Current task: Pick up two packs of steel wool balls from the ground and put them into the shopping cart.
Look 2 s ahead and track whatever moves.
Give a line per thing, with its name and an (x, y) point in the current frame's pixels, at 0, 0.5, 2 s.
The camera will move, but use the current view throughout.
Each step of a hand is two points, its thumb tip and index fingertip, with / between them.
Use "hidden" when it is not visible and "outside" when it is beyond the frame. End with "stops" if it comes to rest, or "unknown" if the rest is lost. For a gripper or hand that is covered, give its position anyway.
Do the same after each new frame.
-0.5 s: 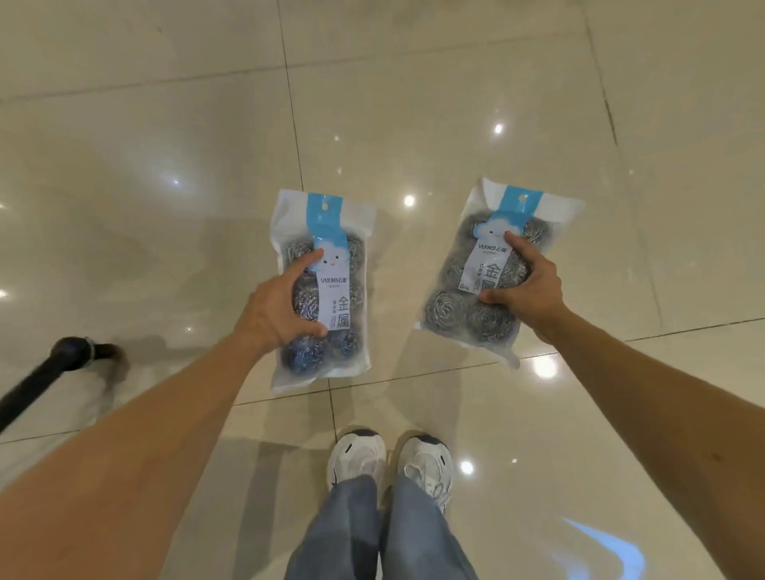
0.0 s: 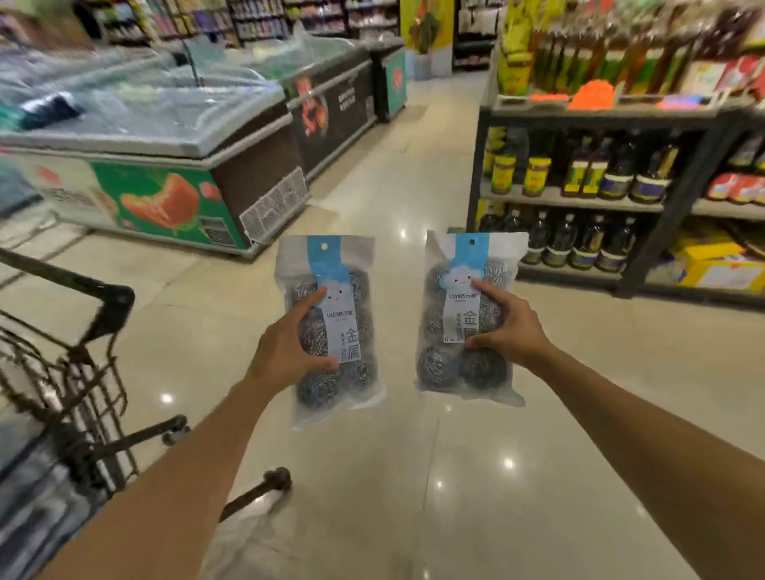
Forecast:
pack of steel wool balls: (331, 325) outside outside
pack of steel wool balls: (467, 317) (56, 298) outside
left hand: (339, 369)/(324, 289) outside outside
right hand: (463, 350)/(469, 286) (75, 342)/(42, 254) outside

